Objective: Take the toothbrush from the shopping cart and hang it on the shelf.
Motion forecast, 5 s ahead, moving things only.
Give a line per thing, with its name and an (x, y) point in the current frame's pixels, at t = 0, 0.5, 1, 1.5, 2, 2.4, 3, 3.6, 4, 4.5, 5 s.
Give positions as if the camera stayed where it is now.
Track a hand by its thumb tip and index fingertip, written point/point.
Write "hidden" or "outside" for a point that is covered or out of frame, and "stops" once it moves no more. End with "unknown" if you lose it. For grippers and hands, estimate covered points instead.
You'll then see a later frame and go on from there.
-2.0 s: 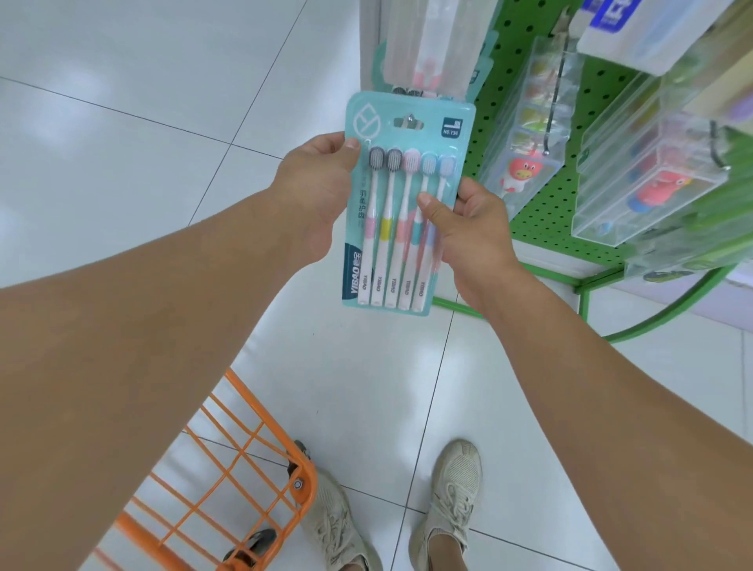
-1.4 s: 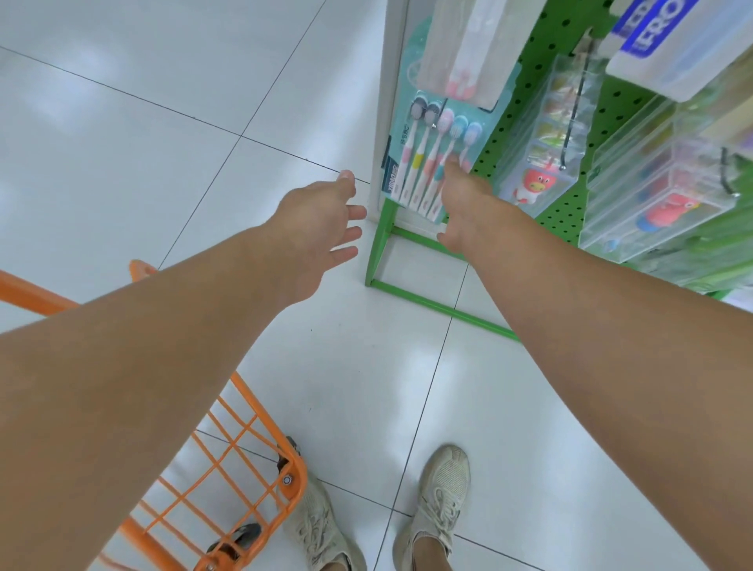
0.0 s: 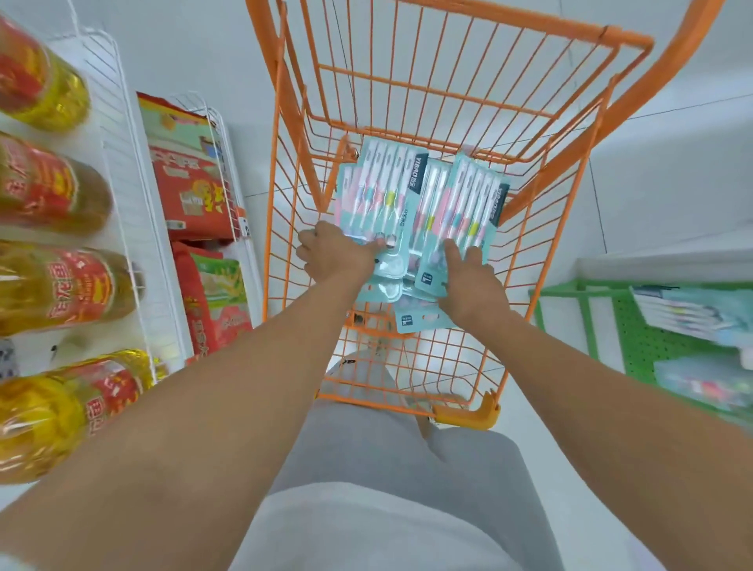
teal five-toothbrush pack: (461, 224) (469, 224) (634, 343) outside outside (602, 391) (661, 346) (696, 328) (720, 339) hidden hidden
teal five-toothbrush pack: (384, 202) (375, 154) (585, 263) (734, 411) outside (580, 310) (579, 287) (588, 299) (620, 308) (636, 308) (648, 307)
left hand: (382, 237)/(340, 236) (359, 172)/(339, 154) (658, 264)/(629, 273) outside outside (619, 325)/(612, 322) (627, 303)/(616, 293) (629, 312)/(625, 313) (653, 322)/(655, 323) (666, 322)/(659, 315) (666, 313)/(655, 294)
right hand: (448, 299)/(448, 244) (474, 239)/(486, 206) (692, 319)/(727, 249) outside outside (651, 394)/(642, 382) (679, 350)/(681, 347) (716, 327)/(700, 334) (691, 356)/(673, 345) (673, 345)/(688, 350) (687, 341)/(692, 345)

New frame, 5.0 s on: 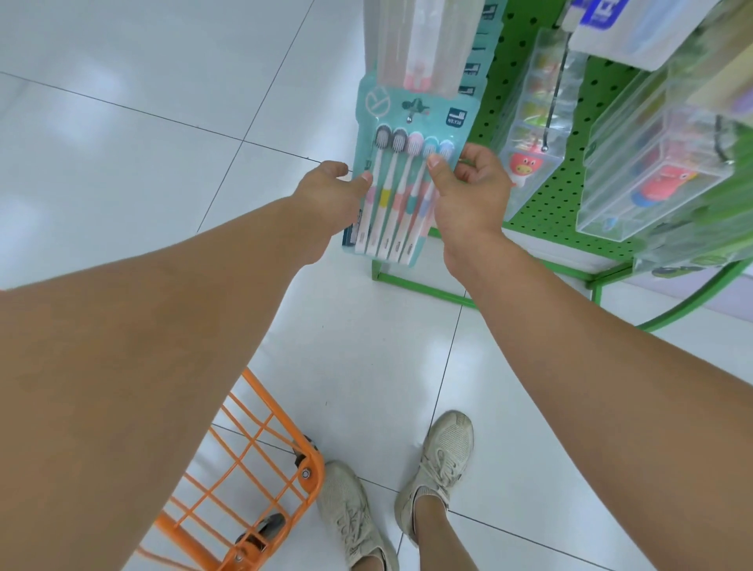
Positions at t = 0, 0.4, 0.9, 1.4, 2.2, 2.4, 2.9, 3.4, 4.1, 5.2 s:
teal five-toothbrush pack: (406, 177) (423, 155) (423, 155) (423, 155) (423, 155) (423, 155) (423, 155) (423, 155) hidden hidden
teal five-toothbrush pack: hidden hidden outside outside hidden hidden hidden hidden hidden (397, 239)
teal five-toothbrush pack: hidden hidden hidden outside hidden hidden hidden hidden hidden (296, 247)
left hand: (369, 166)/(351, 166) (306, 223)/(314, 231) unknown
right hand: (431, 160)/(441, 154) (399, 232)/(394, 254) unknown

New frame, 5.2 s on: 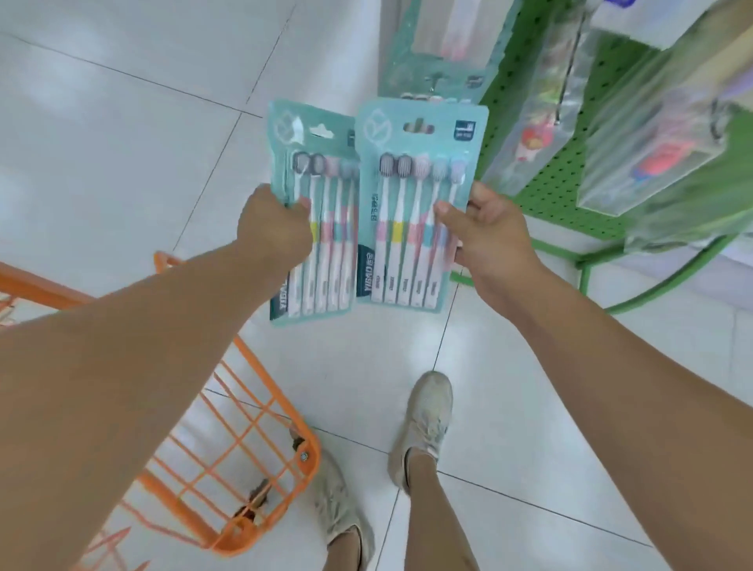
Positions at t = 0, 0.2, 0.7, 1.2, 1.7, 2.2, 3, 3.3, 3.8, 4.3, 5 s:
teal five-toothbrush pack: (414, 206) (425, 185) (430, 141) (445, 102) hidden hidden hidden hidden hidden hidden hidden
teal five-toothbrush pack: (315, 212) (300, 212) (336, 204) (383, 187) (420, 163) (426, 144) (419, 157) stops
teal five-toothbrush pack: outside outside outside outside outside outside outside outside outside hidden (455, 254)
left hand: (296, 193)/(291, 198) (280, 191)/(283, 195) (316, 193)/(325, 191) (360, 182)/(368, 180) (396, 153)/(395, 159) (385, 144)/(366, 150) outside outside outside unknown
right hand: (438, 207)/(431, 193) (444, 191)/(438, 176) (444, 145)/(446, 168) (427, 157)/(409, 177) (445, 166)/(446, 158) (450, 160)/(456, 163) outside outside outside unknown

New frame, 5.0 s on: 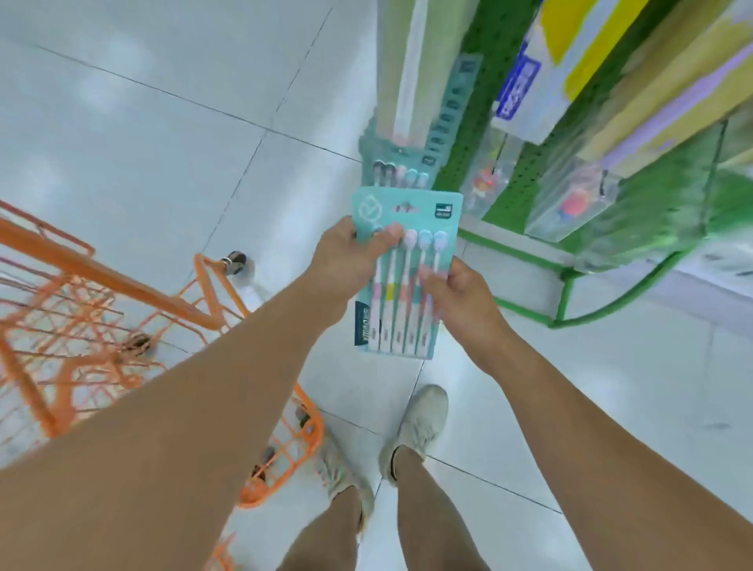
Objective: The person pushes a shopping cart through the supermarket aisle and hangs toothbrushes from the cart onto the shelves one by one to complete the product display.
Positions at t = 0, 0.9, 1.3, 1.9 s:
teal five-toothbrush pack: (404, 271) (397, 192) (398, 184) (397, 185)
left hand: (400, 232)/(392, 232) (394, 163)/(382, 166) (390, 164)/(372, 166) (386, 164)/(366, 161)
right hand: (421, 268)/(413, 268) (417, 194)/(418, 206) (423, 196)/(418, 209) (410, 209)/(426, 207)

